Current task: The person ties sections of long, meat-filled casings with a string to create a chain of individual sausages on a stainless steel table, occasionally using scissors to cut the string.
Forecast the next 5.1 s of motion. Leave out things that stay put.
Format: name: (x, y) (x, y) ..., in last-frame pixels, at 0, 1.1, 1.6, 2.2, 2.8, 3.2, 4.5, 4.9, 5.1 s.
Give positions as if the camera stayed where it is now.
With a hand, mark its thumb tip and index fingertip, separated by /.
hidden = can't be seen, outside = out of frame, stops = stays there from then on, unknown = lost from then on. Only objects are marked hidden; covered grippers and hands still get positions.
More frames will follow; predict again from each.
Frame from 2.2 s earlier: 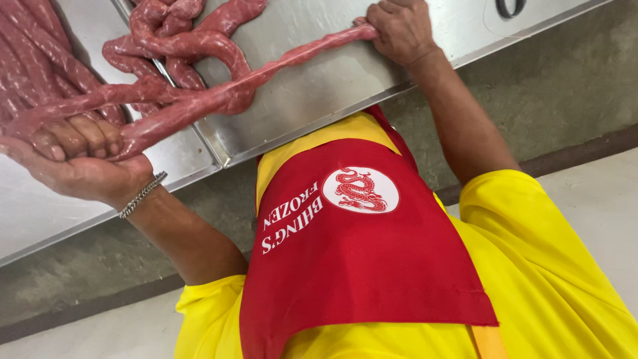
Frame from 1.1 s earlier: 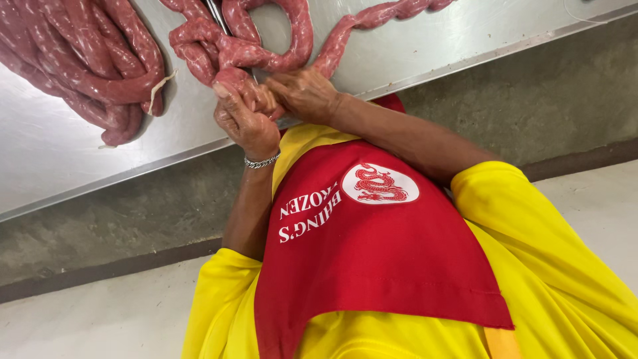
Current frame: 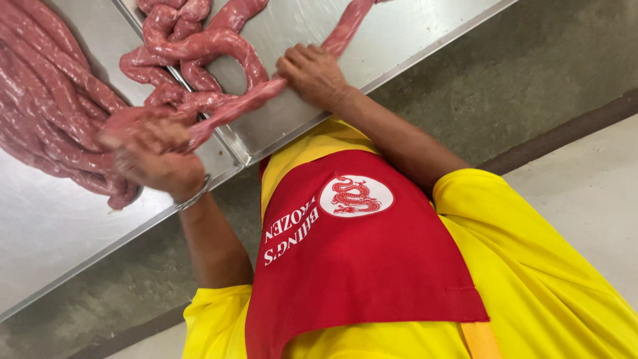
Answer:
long meat-filled sausage casing: (224, 105) (205, 111) (217, 121) (206, 123) (210, 121) (211, 118) (215, 121) stops
metal safety pin: hidden hidden hidden hidden (306, 86) (291, 89) hidden (334, 54) (336, 52)
black-handled scissors: (420, 3) (420, 3) (420, 3) (420, 3) (420, 3) (420, 3) outside outside outside
left hand: (114, 139)/(144, 148) (167, 67)/(124, 65) (305, 102)/(283, 97) (298, 117)/(268, 103) (298, 118)/(284, 110) (299, 116)/(283, 109) (279, 111)/(266, 103) (308, 121)/(287, 105) (323, 100)/(303, 77)

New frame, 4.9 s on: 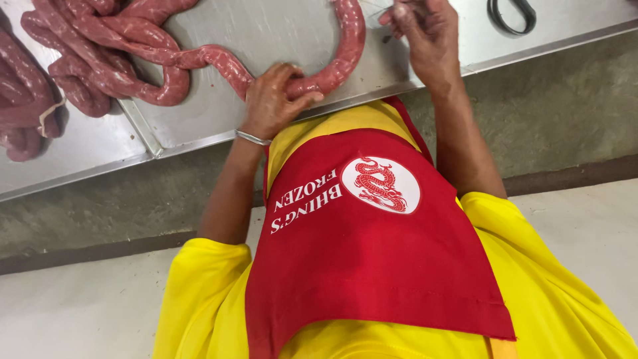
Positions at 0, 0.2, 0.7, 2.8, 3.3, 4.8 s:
metal safety pin: (387, 32) (386, 32) (322, 32) outside stops
left hand: (318, 98)/(300, 74) (340, 81)/(328, 49) (250, 29)/(298, 37) (320, 95)/(314, 65) (327, 114)/(296, 102) (332, 102)/(314, 79)
right hand: (398, 11)/(394, 4) (406, 13)/(408, 11) (337, 36)/(334, 29) (353, 73)/(351, 27) (339, 110)/(351, 72) (342, 97)/(341, 80)

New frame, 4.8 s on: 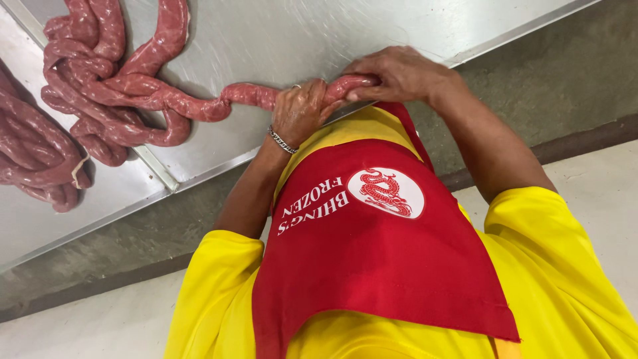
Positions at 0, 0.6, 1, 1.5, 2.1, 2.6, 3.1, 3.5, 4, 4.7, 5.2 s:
long meat-filled sausage casing: (239, 94) (232, 102) (238, 91) (233, 89) (222, 109) (233, 97) (220, 96) (227, 114) (228, 98) (219, 103) (241, 103)
thin white string: hidden (535, 53) (525, 63) (510, 78) (477, 103) (507, 82) (554, 50) (439, 118) (447, 113) (463, 102) outside
left hand: (344, 105)/(324, 85) (347, 54)/(329, 37) (352, 39)/(353, 46) (337, 29)/(340, 58) (321, 21)/(343, 34) (346, 35)/(347, 61) (326, 40)/(336, 62) (308, 36)/(324, 53) (323, 33)/(328, 39) (300, 41)/(311, 56) (327, 57)/(322, 56)
right hand: (353, 99)/(349, 82) (633, 55)/(622, 56) (363, 35)/(344, 18) (567, 90)/(562, 84) (491, 103)/(490, 114) (364, 24)/outside outside/(629, 44) (452, 125)/(458, 135) (337, 37)/(299, 11) (487, 130)/(476, 128) (392, 7)/outside

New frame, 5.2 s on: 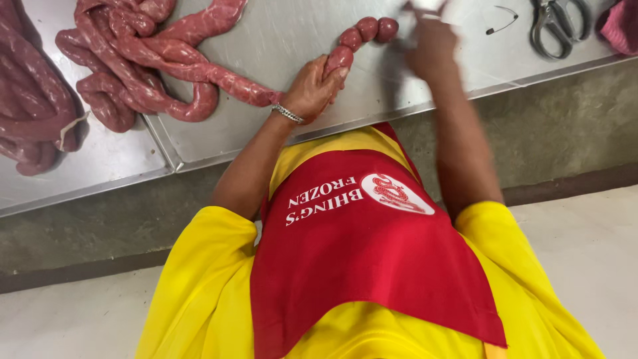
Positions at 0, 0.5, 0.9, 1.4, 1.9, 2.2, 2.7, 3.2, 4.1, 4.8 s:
long meat-filled sausage casing: (254, 94) (250, 93) (237, 98) (247, 92) (243, 95) (235, 97) (254, 91) (249, 95) (264, 102) (251, 91)
thin white string: (431, 16) (516, 111) (414, 149) (447, 134) (495, 114) (410, 144) (457, 132) (520, 115) (528, 79) (467, 122)
left hand: (348, 72)/(341, 71) (334, 62)/(337, 82) (317, 48)/(332, 67) (331, 67)/(329, 81) (330, 72)/(334, 87) (323, 57)/(334, 76) (333, 76)/(332, 81) (327, 74)/(328, 92) (331, 77)/(328, 90) (327, 70)/(330, 75)
right hand: (407, 48)/(413, 29) (580, 114)/(569, 112) (433, 157)/(430, 163) (344, 82)/(319, 65) (437, 143)/(432, 140) (424, 153)/(425, 165) (354, 74)/(329, 51) (467, 125)/(459, 123) (385, 35)/(397, 15) (437, 131)/(432, 132)

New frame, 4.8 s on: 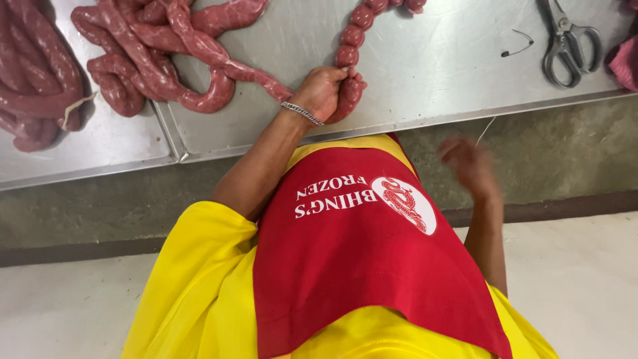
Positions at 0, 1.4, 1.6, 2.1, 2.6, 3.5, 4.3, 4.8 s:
long meat-filled sausage casing: (269, 85) (271, 76) (273, 75) (275, 76) (273, 72) (269, 79) (249, 102) (258, 112)
thin white string: (485, 132) (412, 124) (521, 126) (470, 145) (366, 83) (445, 161) (468, 130) (537, 88)
left hand: (348, 70)/(351, 75) (357, 59)/(366, 60) (347, 58)/(356, 60) (350, 63)/(356, 69) (353, 68)/(362, 80) (349, 47)/(353, 55) (322, 136)/(298, 118) (342, 92)/(313, 70)
right hand: (454, 139)/(448, 140) (413, 128)/(413, 114) (495, 137)/(490, 135) (476, 157)/(477, 165) (375, 80)/(351, 40) (471, 187)/(468, 193) (496, 118)/(496, 108) (397, 32)/(408, 12)

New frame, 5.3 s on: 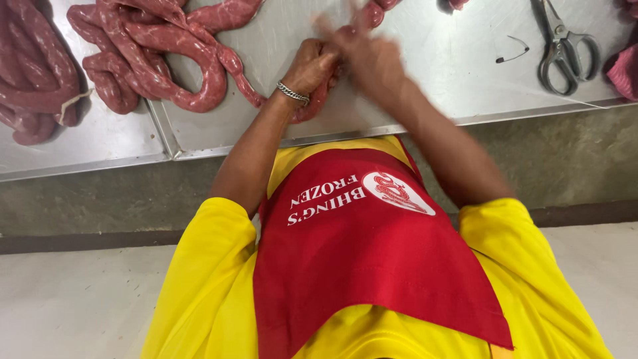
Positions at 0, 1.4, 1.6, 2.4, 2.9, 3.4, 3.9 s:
long meat-filled sausage casing: (249, 92) (255, 71) (253, 66) (248, 68) (257, 62) (254, 62) (247, 50)
thin white string: (568, 99) hidden (505, 106) (425, 164) (467, 148) (544, 119) (512, 131)
left hand: (342, 47)/(345, 63) (333, 54)/(330, 73) (330, 45)/(327, 66) (301, 49)/(317, 66) (320, 55)/(325, 69) (317, 52)/(323, 71) (289, 39)/(310, 49)
right hand: (373, 42)/(359, 23) (388, 27)/(398, 10) (343, 91)/(333, 66) (451, 167)/(454, 177) unknown

